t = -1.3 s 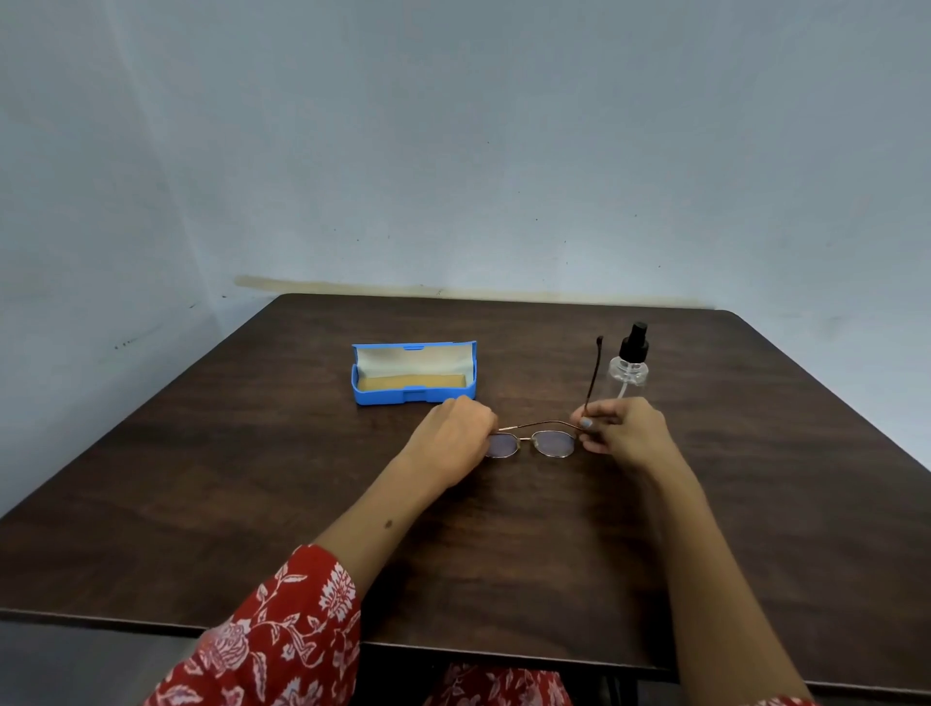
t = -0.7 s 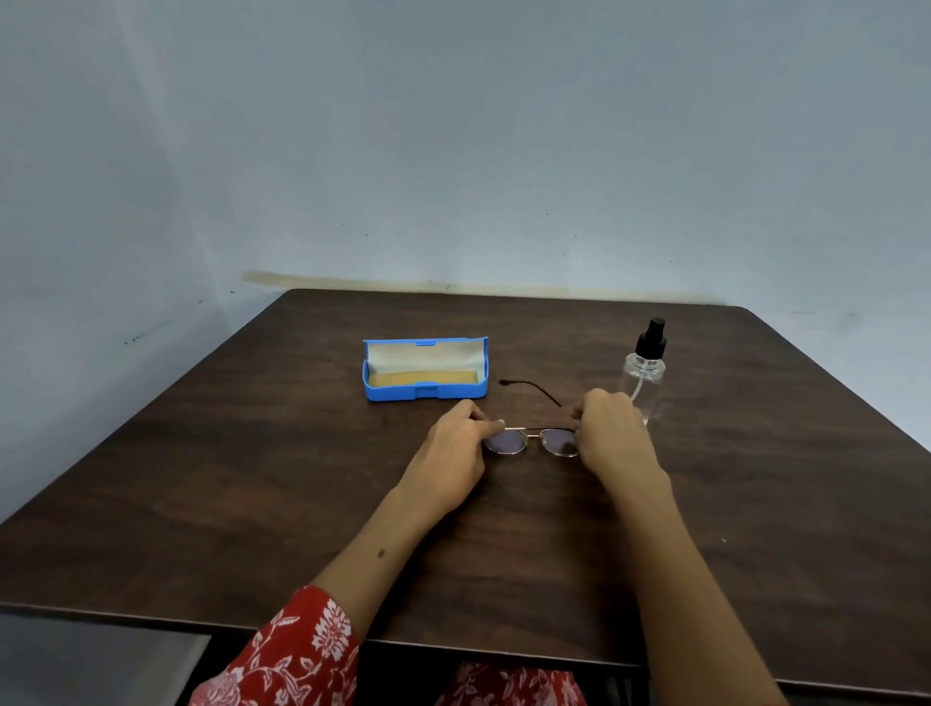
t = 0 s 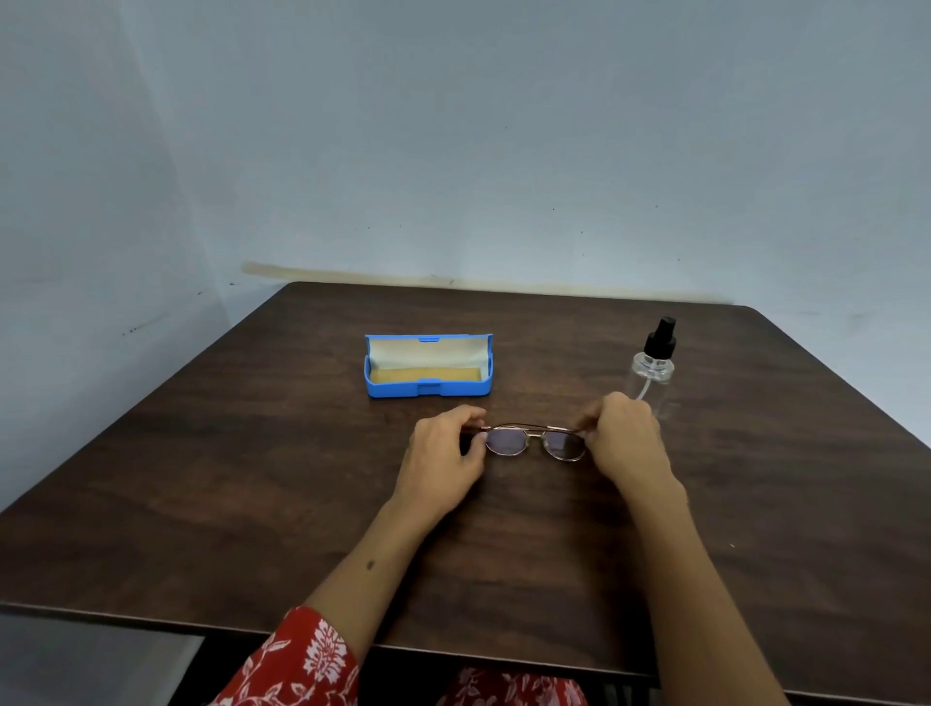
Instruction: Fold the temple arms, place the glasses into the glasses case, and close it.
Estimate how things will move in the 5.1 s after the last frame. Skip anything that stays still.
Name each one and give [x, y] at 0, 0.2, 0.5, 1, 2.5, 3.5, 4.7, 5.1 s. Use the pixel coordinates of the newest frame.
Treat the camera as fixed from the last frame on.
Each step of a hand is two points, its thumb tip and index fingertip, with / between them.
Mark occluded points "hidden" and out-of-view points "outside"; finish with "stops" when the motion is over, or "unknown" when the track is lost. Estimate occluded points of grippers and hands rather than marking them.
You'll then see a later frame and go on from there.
metal-framed eyeglasses: [535, 438] [530, 439] [527, 432] [492, 409] [431, 374] [429, 378] [503, 388] [503, 388]
blue glasses case: [429, 367] [429, 367] [429, 367] [429, 367] [429, 367] [429, 367] [501, 378] [508, 382]
left hand: [482, 428]/[484, 402] [476, 423]/[481, 403] [471, 416]/[478, 408] [431, 414]/[427, 396] [379, 369]/[376, 363] [379, 376]/[377, 364] [451, 331]/[438, 334] [473, 360]/[447, 347]
right hand: [595, 429]/[575, 424] [587, 432]/[569, 429] [585, 428]/[572, 423] [547, 411]/[542, 408] [480, 370]/[481, 365] [487, 368]/[486, 362] [544, 339]/[554, 347] [546, 365]/[568, 354]

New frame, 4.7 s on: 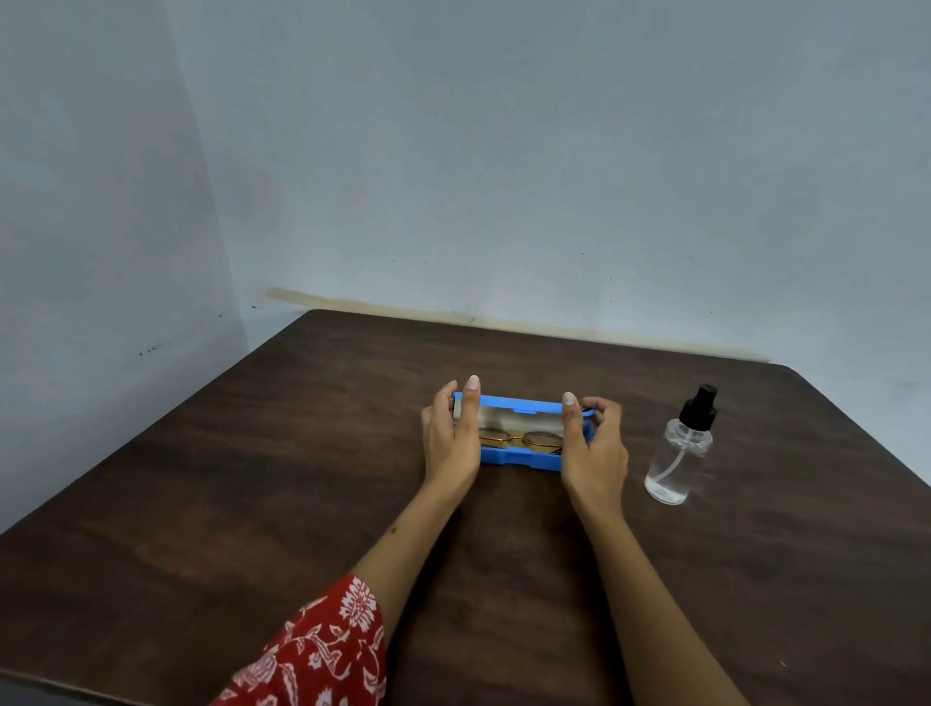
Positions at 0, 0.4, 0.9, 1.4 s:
left hand: [471, 378]/[457, 378] [492, 410]/[466, 393] [495, 437]/[465, 402] [493, 433]/[457, 394]
right hand: [570, 394]/[580, 402] [570, 421]/[595, 410] [561, 443]/[591, 413] [580, 435]/[608, 411]

